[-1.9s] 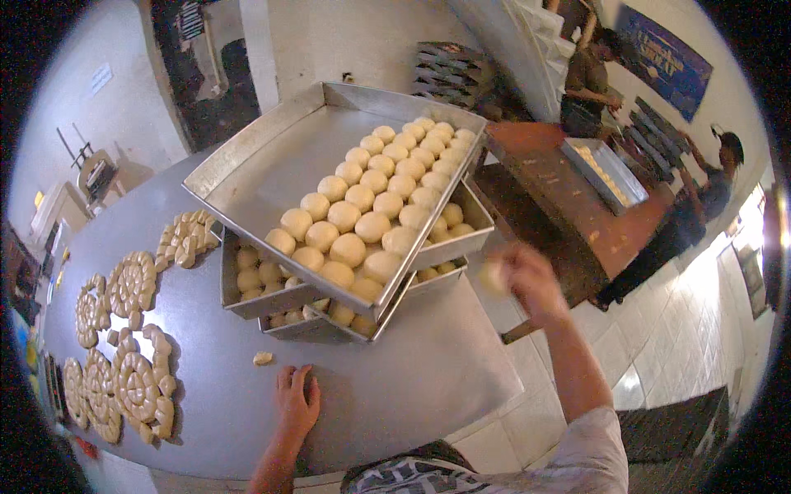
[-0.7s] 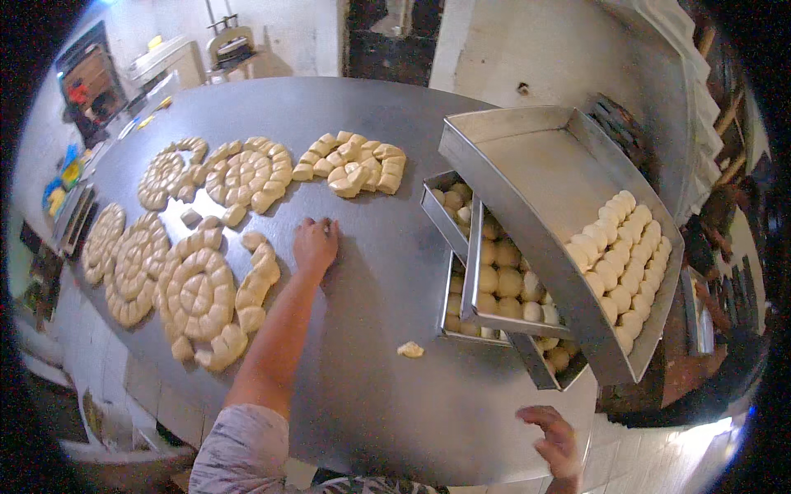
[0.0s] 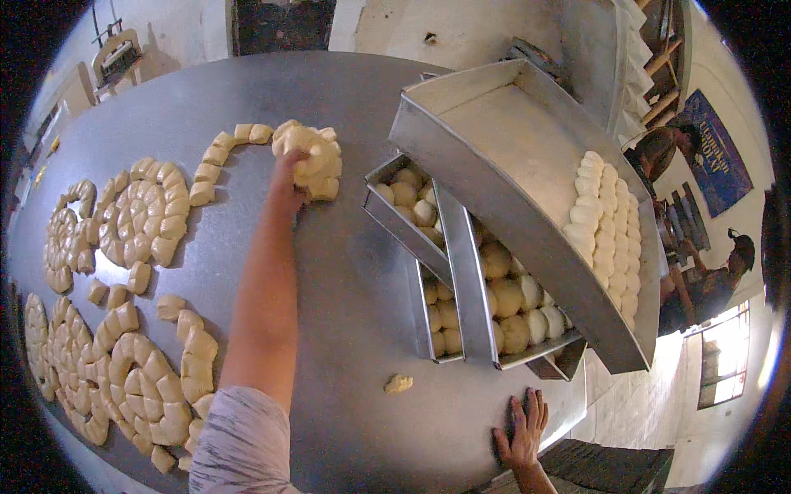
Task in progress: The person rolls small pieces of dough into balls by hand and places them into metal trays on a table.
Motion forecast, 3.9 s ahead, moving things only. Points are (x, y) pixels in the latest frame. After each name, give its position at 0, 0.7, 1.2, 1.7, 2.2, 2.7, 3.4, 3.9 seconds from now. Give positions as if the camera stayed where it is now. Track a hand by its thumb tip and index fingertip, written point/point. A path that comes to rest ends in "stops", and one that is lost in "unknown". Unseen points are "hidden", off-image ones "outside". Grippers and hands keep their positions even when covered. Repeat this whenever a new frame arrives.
cluster of cut dough pieces: (308, 161) (346, 466) (385, 459) (368, 444) stops
dough piece: hidden hidden (542, 390) (514, 429) (527, 357) (559, 399) hidden hidden
dough piece: hidden hidden hidden (304, 484) outside (349, 462) (424, 479) (508, 465)
left hand: (301, 151)/(306, 146) (272, 458)/(283, 416) (371, 483)/(328, 464) (306, 485)/(286, 475) outside/(212, 479) (357, 477)/(332, 440) (431, 486)/(397, 470) (502, 473)/(504, 454)
right hand: (495, 431)/(516, 400) (439, 438)/(385, 413) (539, 393)/(539, 379) (505, 434)/(511, 422) (524, 358)/(533, 353) (558, 401)/(561, 389) (609, 141)/(604, 130) (624, 440)/(634, 436)

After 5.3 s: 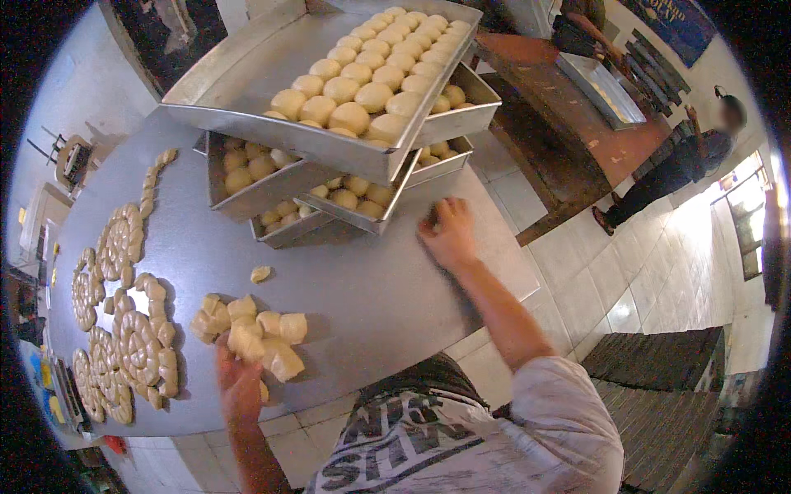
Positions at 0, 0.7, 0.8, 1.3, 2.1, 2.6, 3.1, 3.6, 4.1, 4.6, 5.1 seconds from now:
dough piece: (434, 220) (438, 79) (399, 47) hidden hidden hidden (245, 115) stops
dough piece: (246, 341) (252, 361) (258, 364) (292, 373) (434, 267) (408, 239) (479, 230) (261, 101) stops
dough piece: hidden hidden hidden hidden (234, 405) (221, 380) (237, 339) (269, 337) (402, 307) (439, 273) (413, 246)
dough piece: hidden hidden hidden hidden hidden hidden hidden hidden (233, 390) (218, 405) (250, 369)
left hand: (255, 355)/(239, 334) (256, 356)/(247, 362) (262, 356)/(252, 361) (275, 387)/(276, 361) (231, 415)/(222, 404) (218, 398)/(208, 376) (247, 356)/(221, 327) (270, 358)/(245, 329) (239, 392)/(229, 378) (235, 410)/(214, 394) (262, 362)/(253, 360)
right hand: (417, 236)/(427, 222) (449, 61)/(420, 48) (401, 29)/(377, 21) (220, 139)/(205, 125) (405, 277)/(411, 259) (413, 243)/(419, 231) (481, 221)/(470, 208) (258, 52)/(253, 41) (397, 329)/(383, 306) (414, 266)/(420, 254) (416, 245)/(423, 234)

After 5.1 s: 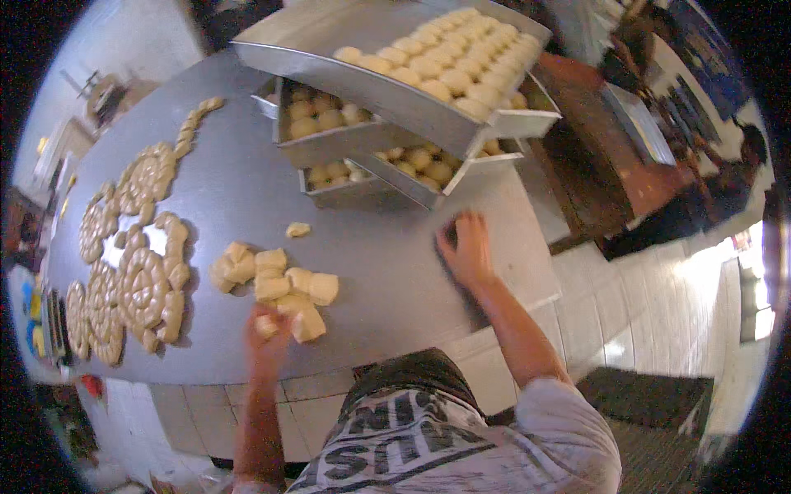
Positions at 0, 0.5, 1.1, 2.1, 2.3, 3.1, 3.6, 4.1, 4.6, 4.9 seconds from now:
small dough scrap: (298, 230) (300, 230) (337, 270) (302, 233) stops
dough piece: (452, 235) (502, 238) (435, 259) (468, 243) (514, 234) (362, 46) stops
dough piece: (267, 325) (364, 252) (364, 252) (367, 250) (373, 262) (409, 259) (435, 294) (482, 224) (478, 258) (526, 11)
dough piece: hidden hidden hidden hidden hidden hidden (246, 253) (172, 335) (227, 269) (266, 270)
left hand: (283, 319)/(274, 315) (302, 235)/(301, 222) (339, 272)/(336, 263) (351, 247)/(354, 231) (373, 275)/(384, 255) (372, 287)/(382, 265) (244, 263)/(230, 255) (174, 332)/(159, 325) (213, 282)/(200, 261) (271, 297)/(244, 264)
right hand: (459, 233)/(467, 224) (494, 239)/(493, 226) (427, 274)/(420, 258) (469, 246)/(475, 231) (521, 228)/(516, 212) (418, 264)/(395, 249) (431, 281)/(435, 260) (463, 232)/(475, 222) (478, 258)/(477, 241) (544, 11)/outside

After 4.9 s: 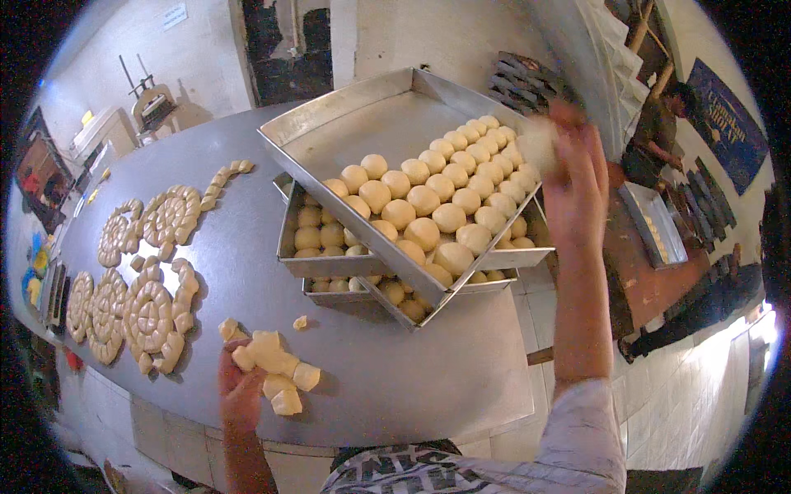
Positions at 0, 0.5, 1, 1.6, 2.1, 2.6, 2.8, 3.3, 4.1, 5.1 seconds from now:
dough piece: (536, 144) (398, 157) stops
dough piece: (263, 351) (350, 378) (427, 356) (486, 333) (559, 166) hidden hidden hidden (416, 147) (416, 147)
dough piece: hidden (315, 387) (269, 392) (279, 373) (273, 371) (353, 372) (431, 378) (455, 387) (464, 334) (428, 138)
dough piece: hidden hidden hidden hidden hidden hidden (234, 334) (243, 343) (290, 338) (331, 391)
left hand: (262, 374)/(245, 340) (322, 397)/(308, 372) (252, 391)/(256, 390) (281, 381)/(279, 368) (291, 370)/(277, 371) (338, 387)/(337, 369) (321, 384)/(323, 368) (256, 345)/(248, 325) (270, 342)/(270, 324) (331, 404)/(315, 378)
right hand: (553, 146)/(549, 122) (355, 361)/(334, 325) (414, 352)/(424, 335) (469, 341)/(482, 332) (578, 163)/(573, 142) (390, 291)/(377, 269) (413, 388)/(405, 369) (430, 383)/(440, 371) (456, 350)/(467, 337) (359, 379)/(340, 349)

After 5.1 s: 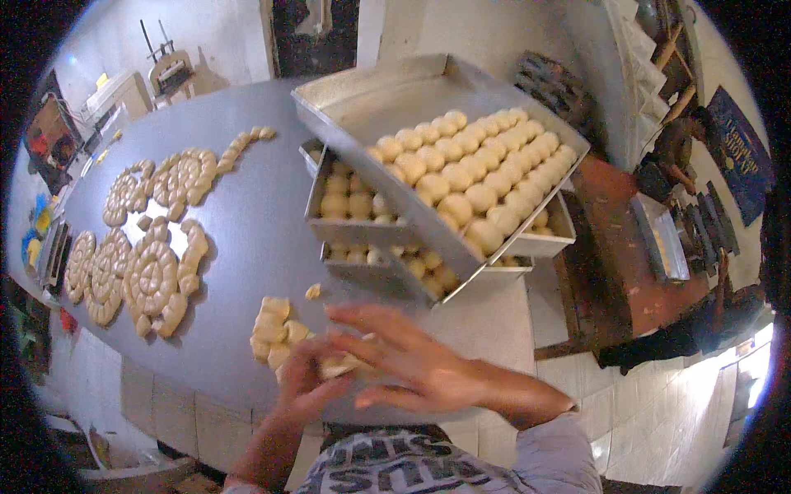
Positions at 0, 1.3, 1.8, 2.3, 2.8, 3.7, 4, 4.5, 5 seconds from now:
dough piece: (342, 363) (467, 346) (561, 233) (466, 114) stops
dough piece: hidden (279, 327) (242, 352) (283, 360) (467, 349) (470, 355) (574, 193) (486, 108) (486, 108)
dough piece: hidden hidden hidden hidden hidden (333, 326) (297, 334) (314, 342) (391, 406)
left hand: (338, 378)/(324, 350) (303, 342)/(292, 322) (270, 342)/(259, 342) (303, 365)/(295, 349) (322, 357)/(323, 336) (343, 343)/(335, 326) (311, 335)/(302, 327) (324, 355)/(319, 344) (374, 408)/(381, 400)
right hand: (379, 349)/(362, 317) (458, 342)/(467, 332) (571, 231)/(570, 206) (508, 100)/(503, 85) (452, 349)/(458, 326) (464, 360)/(471, 344) (586, 198)/(580, 166) (531, 49)/(531, 41) (392, 411)/(388, 402)

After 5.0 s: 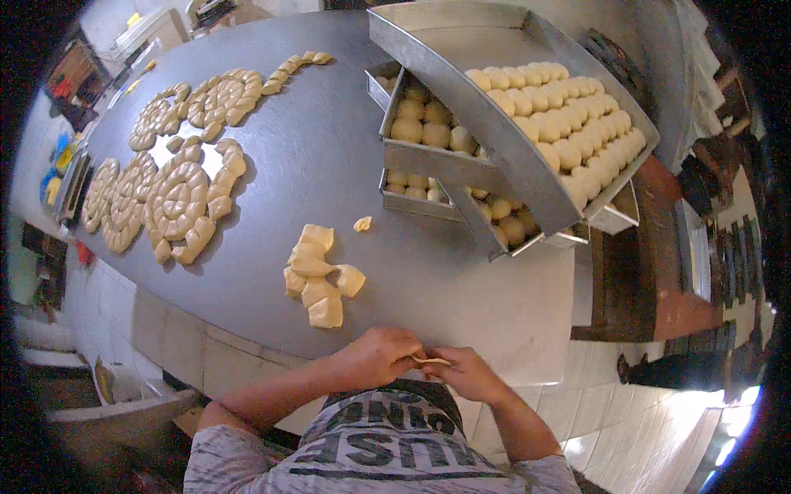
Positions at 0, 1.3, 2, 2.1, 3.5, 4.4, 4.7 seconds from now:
dough piece: (429, 361) (527, 273) (661, 146) (663, 109) hidden hidden hidden
dough piece: hidden (417, 297) (413, 307) (409, 307) (499, 294) (519, 299) (544, 309)
dough piece: hidden hidden hidden hidden hidden (383, 310) (392, 259)
left hand: (413, 360)/(421, 353) (417, 299)/(428, 289) (398, 311)/(403, 301) (395, 312)/(401, 301) (374, 215)/(373, 210) (383, 328)/(382, 308) (380, 259)/(395, 246)
right hand: (428, 366)/(424, 355) (520, 280)/(531, 275) (668, 148)/(662, 125) (674, 113)/(667, 93) (483, 301)/(499, 281) (510, 292)/(523, 281) (540, 313)/(546, 297)

